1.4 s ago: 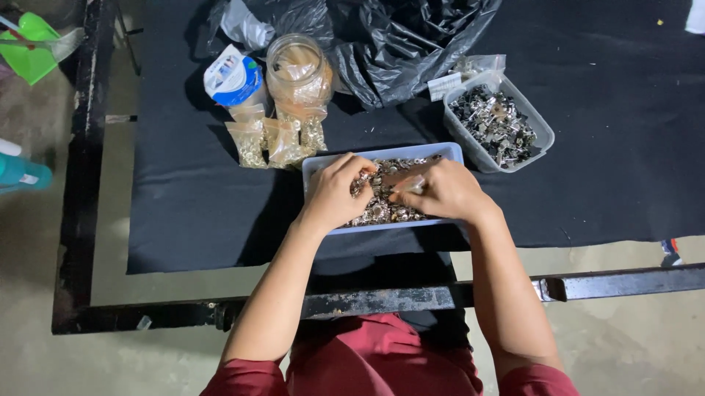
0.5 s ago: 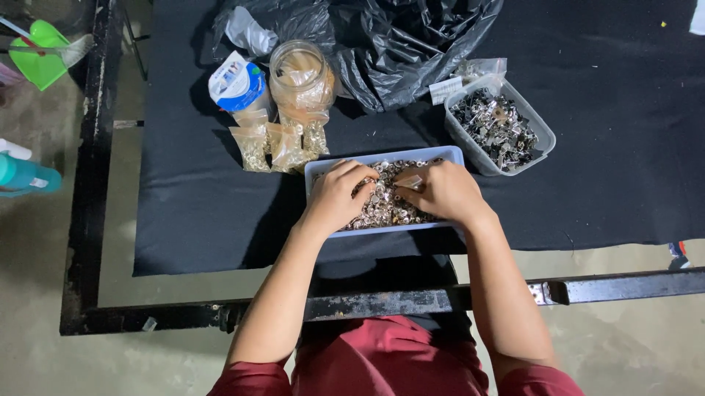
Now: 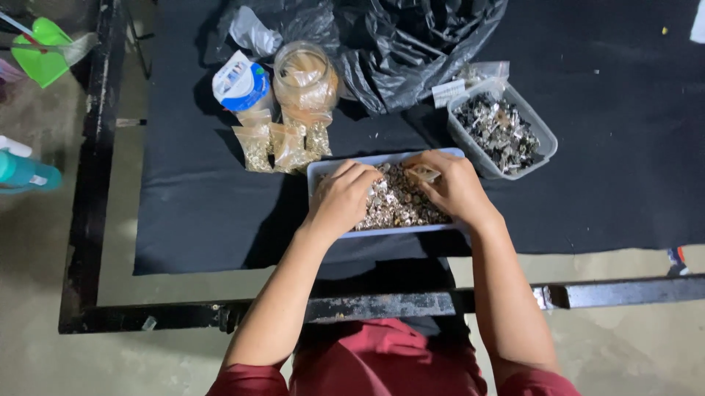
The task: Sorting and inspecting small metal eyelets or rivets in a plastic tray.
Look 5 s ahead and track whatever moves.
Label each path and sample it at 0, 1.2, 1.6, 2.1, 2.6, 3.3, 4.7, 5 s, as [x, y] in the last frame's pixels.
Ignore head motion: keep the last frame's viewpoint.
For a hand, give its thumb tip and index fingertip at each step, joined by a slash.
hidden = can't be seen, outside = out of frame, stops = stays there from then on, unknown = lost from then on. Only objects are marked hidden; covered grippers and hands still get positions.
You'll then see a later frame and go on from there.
small clear plastic bag: [425, 173] [408, 190] [419, 185] [404, 181] [399, 190] [397, 189] [445, 154] [440, 157]
left hand: [367, 181]/[378, 179] [380, 193]/[388, 182] [369, 179]/[378, 166] [371, 179]/[387, 159] [384, 190]/[400, 163] [382, 192]/[395, 155] [361, 179]/[360, 183] [362, 196]/[365, 193]
right hand: [411, 182]/[406, 162] [387, 198]/[385, 190] [402, 193]/[401, 188] [404, 191]/[395, 175] [392, 201]/[396, 186] [384, 204]/[393, 186] [428, 151]/[425, 142] [421, 170]/[428, 136]

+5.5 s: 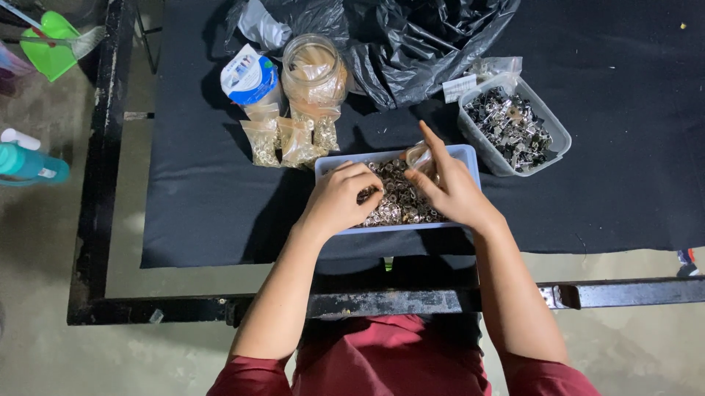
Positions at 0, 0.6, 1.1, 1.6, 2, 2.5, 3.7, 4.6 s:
small clear plastic bag: [421, 160] [426, 151] [422, 155] [412, 163] [400, 173] [402, 176] [376, 176] [373, 180]
left hand: [378, 191]/[381, 189] [384, 186]/[390, 182] [385, 189]/[388, 184] [388, 177]/[392, 171] [387, 169]/[393, 165] [393, 178]/[393, 158] [384, 181]/[392, 157] [384, 180]/[387, 174]
right hand: [410, 178]/[420, 127] [413, 164]/[426, 126] [410, 167]/[416, 142] [405, 178]/[409, 158] [400, 183]/[396, 161] [397, 188]/[392, 164] [405, 186]/[418, 159] [418, 179]/[416, 166]

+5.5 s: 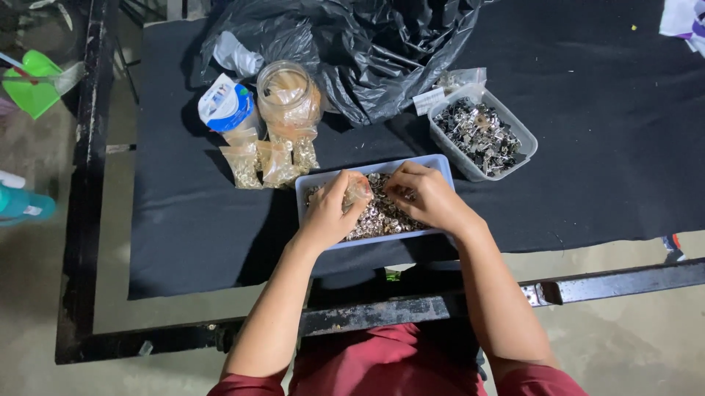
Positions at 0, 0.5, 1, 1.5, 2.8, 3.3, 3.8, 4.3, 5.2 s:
right hand: [390, 199]/[386, 189] [392, 192]/[388, 184] [381, 225]/[378, 180] [382, 217]/[376, 193] [385, 189]/[380, 185] [382, 194]/[375, 188] [382, 197]/[380, 189] [382, 201]/[381, 187] [389, 195]/[383, 187]

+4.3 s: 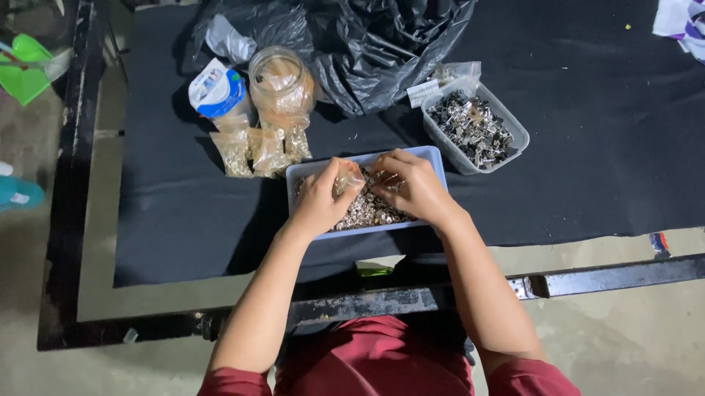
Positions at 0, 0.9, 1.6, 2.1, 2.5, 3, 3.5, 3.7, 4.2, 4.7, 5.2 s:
left hand: [358, 185]/[348, 171] [356, 188]/[351, 171] [365, 190]/[359, 175] [356, 187]/[362, 179] [359, 189]/[361, 180] [355, 186]/[353, 178] [369, 193]/[355, 175] [370, 193]/[355, 176] [368, 192]/[355, 176] [366, 188]/[352, 178] [361, 184]/[350, 176]
right hand: [373, 190]/[372, 175] [379, 184]/[374, 176] [374, 187]/[370, 177] [370, 187]/[365, 185] [368, 187]/[366, 183] [386, 178]/[390, 164] [383, 192]/[380, 174] [380, 192]/[377, 179] [381, 195]/[385, 182] [381, 186]/[378, 178] [373, 177]/[366, 177]

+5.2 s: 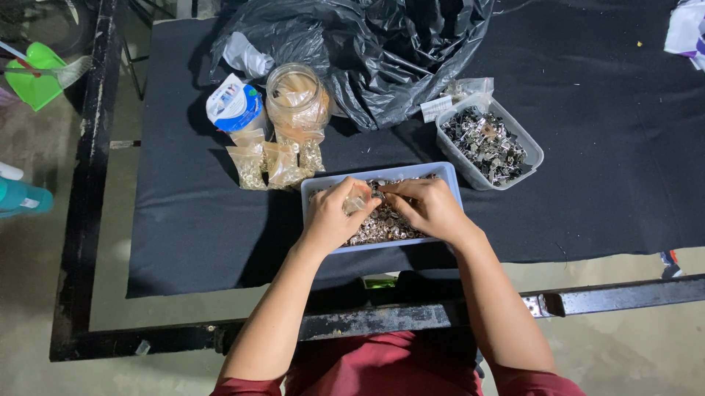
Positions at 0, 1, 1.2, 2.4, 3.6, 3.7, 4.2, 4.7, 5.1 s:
left hand: [378, 203]/[367, 195] [372, 202]/[367, 173] [374, 196]/[361, 168] [362, 210]/[362, 166] [369, 197]/[365, 180] [367, 197]/[366, 180] [367, 195]/[364, 179] [361, 183]/[366, 163] [366, 187]/[368, 164]
right hand: [390, 196]/[383, 195] [378, 204]/[392, 188] [376, 235]/[389, 189] [384, 193]/[379, 187] [387, 194]/[384, 189] [389, 199]/[384, 187] [397, 192]/[386, 184] [391, 204]/[389, 185] [384, 205]/[383, 197]

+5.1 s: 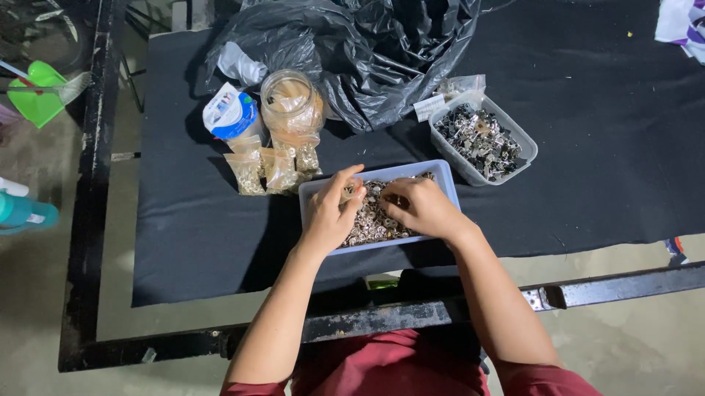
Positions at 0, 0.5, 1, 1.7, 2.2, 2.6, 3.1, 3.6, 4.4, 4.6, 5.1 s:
small clear plastic bag: [350, 191] [350, 193] [353, 195] [352, 191] [355, 196] [351, 205] [353, 207] [355, 212] [351, 210] [351, 209] [350, 202]
left hand: [362, 189]/[363, 166] [361, 190]/[359, 169] [366, 193]/[365, 172] [366, 194]/[363, 175] [367, 193]/[363, 189] [363, 203]/[359, 192] [367, 206]/[366, 198] [365, 212]/[366, 203] [363, 208]/[359, 204] stops
right hand: [382, 205]/[380, 197] [384, 213]/[383, 206] [386, 200]/[380, 201] [367, 240]/[365, 211] [372, 225]/[370, 212] [391, 220]/[380, 209] [388, 225]/[383, 210] [383, 222]/[382, 208] [406, 207]/[397, 198] [417, 199]/[406, 190] [400, 200]/[400, 187]

